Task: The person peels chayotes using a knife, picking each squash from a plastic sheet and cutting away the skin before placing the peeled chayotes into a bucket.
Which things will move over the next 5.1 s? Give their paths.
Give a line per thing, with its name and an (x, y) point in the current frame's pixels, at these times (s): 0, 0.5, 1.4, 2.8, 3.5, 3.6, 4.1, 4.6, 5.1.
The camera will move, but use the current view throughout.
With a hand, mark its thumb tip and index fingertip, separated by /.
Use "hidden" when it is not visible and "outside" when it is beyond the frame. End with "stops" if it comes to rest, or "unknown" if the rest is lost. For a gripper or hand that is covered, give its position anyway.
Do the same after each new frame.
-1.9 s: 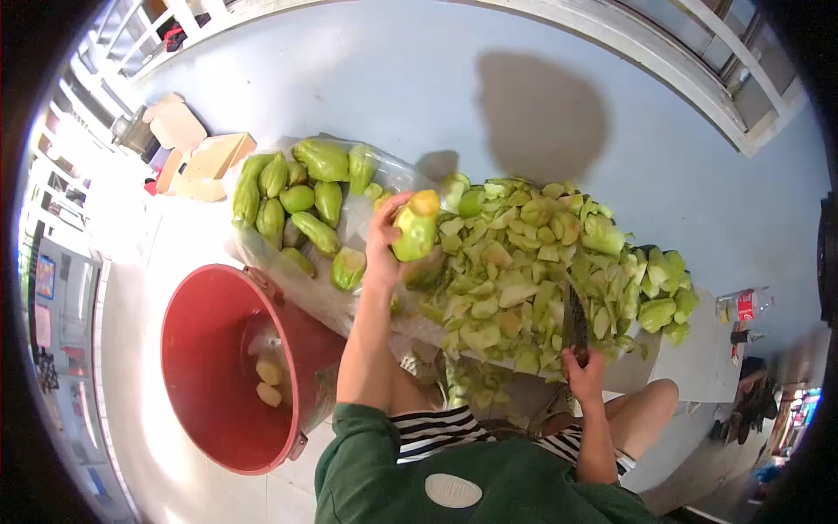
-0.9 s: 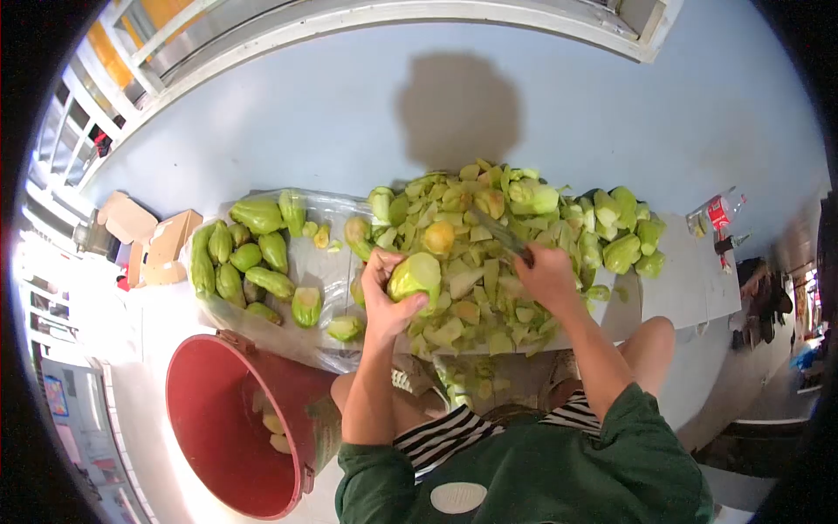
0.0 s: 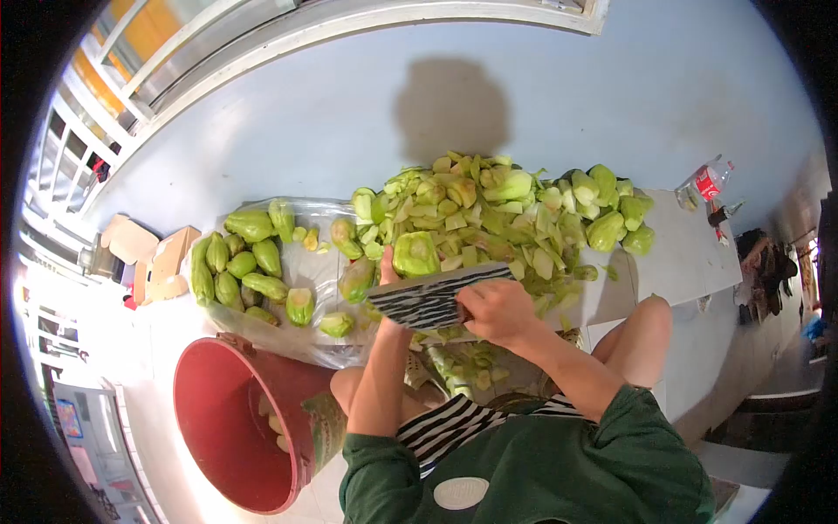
cleaver with striped blade: (436, 297) (477, 227) (510, 287) (497, 295) (474, 303) (456, 299) (502, 240) (483, 287) (418, 320)
plump green chayote with yellowish end: (416, 255) (401, 268) (371, 258) (366, 226) stops
long pale green chayote: (264, 286) (264, 286) (264, 286) (284, 268) (398, 267) (412, 266) (407, 271) (408, 282) (408, 278)
left hand: (384, 246)/(426, 245) (367, 254)/(407, 248) (381, 262)/(354, 258) (264, 277)/(282, 254) (413, 280)/(392, 257) (422, 285)/(399, 258) (424, 289)/(409, 262) (418, 299)/(421, 279) (405, 288)/(406, 273)
right hand: (470, 314)/(471, 305) (499, 252)/(507, 252) (518, 314)/(531, 322) (504, 320)/(518, 324) (502, 326)/(516, 320) (486, 323)/(501, 311) (522, 269)/(535, 272) (511, 307)/(519, 302) (454, 330)/(455, 323)

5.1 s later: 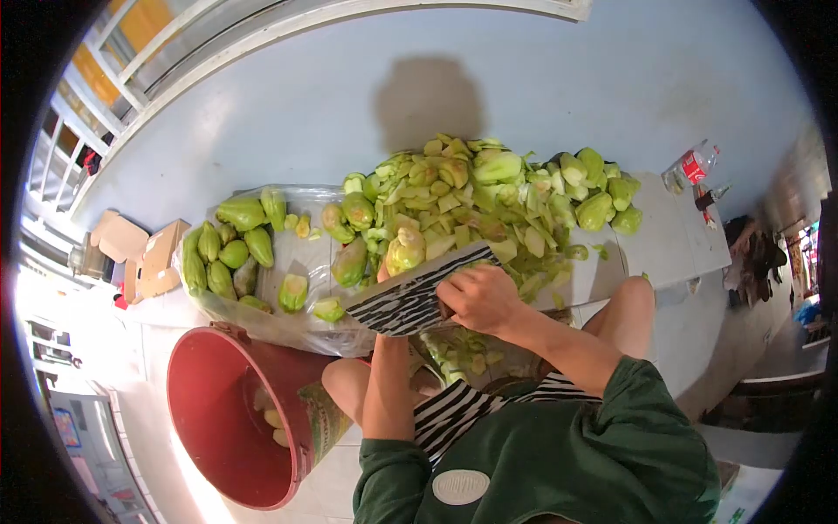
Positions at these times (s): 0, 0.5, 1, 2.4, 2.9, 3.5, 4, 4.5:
cleaver with striped blade: (416, 293) (457, 242) (438, 258) (480, 227) (598, 243) (631, 259) (613, 260) (588, 254)
long pale green chayote: (405, 253) (407, 248) (405, 246) (394, 256) (439, 241) (597, 171) hidden hidden
left hand: (402, 262)/(402, 249) (432, 268)/(420, 239) (428, 273)/(422, 257) (357, 244)/(395, 232) (452, 244)/(449, 230) (607, 194)/(611, 172) (496, 181)/(493, 166) (272, 240)/(242, 245)
right hand: (452, 303)/(454, 295) (490, 261)/(497, 251) (466, 270)/(469, 262) (491, 247)/(502, 251) (590, 266)/(596, 276) (624, 276)/(628, 280) (610, 274)/(615, 275) (584, 271)/(592, 271)

